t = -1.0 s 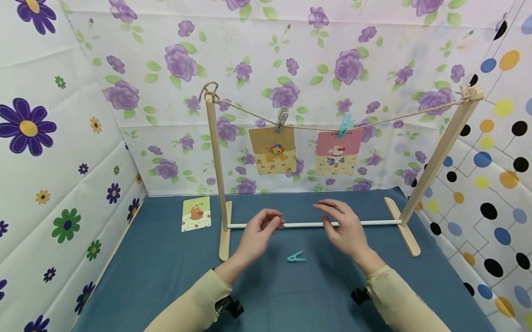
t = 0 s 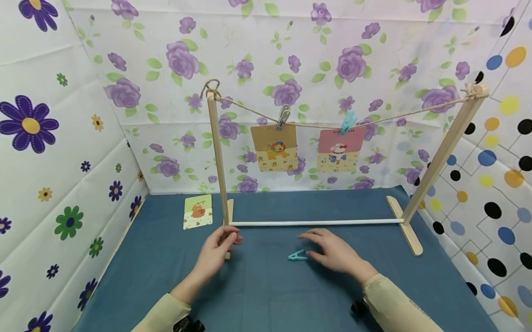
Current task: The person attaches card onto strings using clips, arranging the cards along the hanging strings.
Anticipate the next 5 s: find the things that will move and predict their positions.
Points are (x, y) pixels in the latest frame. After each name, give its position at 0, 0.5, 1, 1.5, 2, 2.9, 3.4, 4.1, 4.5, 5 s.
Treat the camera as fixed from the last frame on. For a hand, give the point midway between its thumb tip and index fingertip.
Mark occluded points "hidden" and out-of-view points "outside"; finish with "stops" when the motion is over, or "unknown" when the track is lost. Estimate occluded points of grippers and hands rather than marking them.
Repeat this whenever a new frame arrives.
left hand: (236, 230) (205, 222) (194, 211) (197, 205) (198, 207) (197, 209) (197, 208) (195, 208) stops
right hand: (298, 244) (297, 249) (294, 250) stops

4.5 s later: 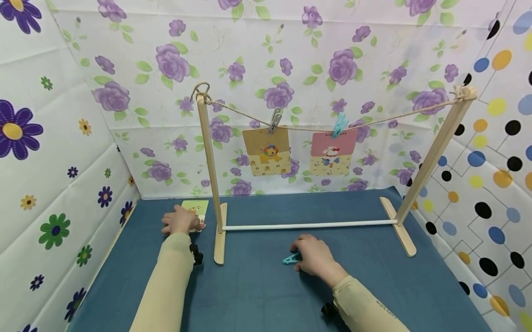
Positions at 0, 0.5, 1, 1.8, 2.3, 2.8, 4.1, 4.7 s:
green bear card: (195, 212) (195, 212) (191, 215) (191, 220) (191, 226) (191, 232) (190, 235) (186, 232)
teal clothespin: (292, 259) (292, 259) (292, 259) (292, 259) (292, 259) (291, 259) (297, 253) (301, 251)
left hand: (188, 213) (187, 216) (185, 217) (181, 220) (179, 224) (180, 231) (179, 238) (177, 236)
right hand: (290, 257) (290, 257) (289, 257) (289, 257) (289, 257) (290, 257) (296, 251) (300, 248)

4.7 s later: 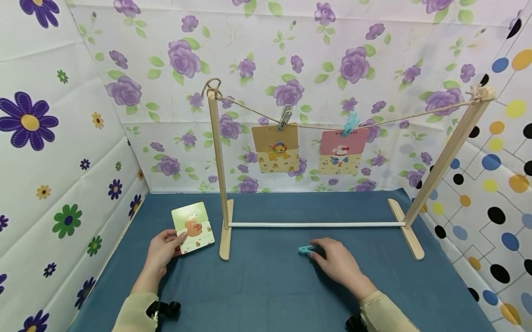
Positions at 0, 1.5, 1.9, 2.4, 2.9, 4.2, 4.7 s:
green bear card: (193, 227) (195, 226) (199, 227) (207, 227) (215, 228) (273, 223) (309, 217)
teal clothespin: (307, 250) (325, 239) (335, 236) (346, 227) (351, 218) (371, 195) (393, 177)
left hand: (184, 231) (186, 231) (191, 232) (199, 231) (207, 232) (261, 228) (294, 220)
right hand: (306, 247) (323, 236) (334, 233) (345, 225) (351, 216) (376, 192) (397, 174)

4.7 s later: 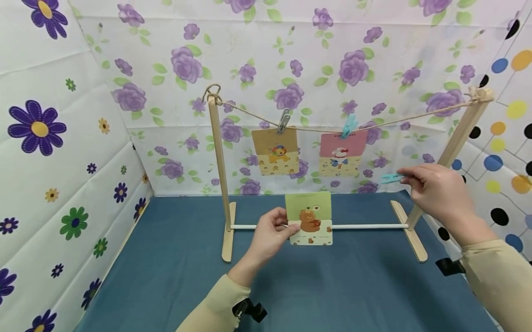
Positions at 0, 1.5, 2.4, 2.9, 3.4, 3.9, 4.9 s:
green bear card: (309, 219) (378, 178) (397, 163) (404, 161) (403, 161) (399, 162) (399, 161)
teal clothespin: (392, 178) (436, 123) (428, 110) (428, 110) (427, 115) (428, 121) (420, 127)
left hand: (294, 221) (357, 181) (375, 167) (381, 165) (381, 165) (376, 166) (377, 164)
right hand: (397, 175) (450, 115) (436, 101) (436, 102) (436, 106) (435, 112) (422, 120)

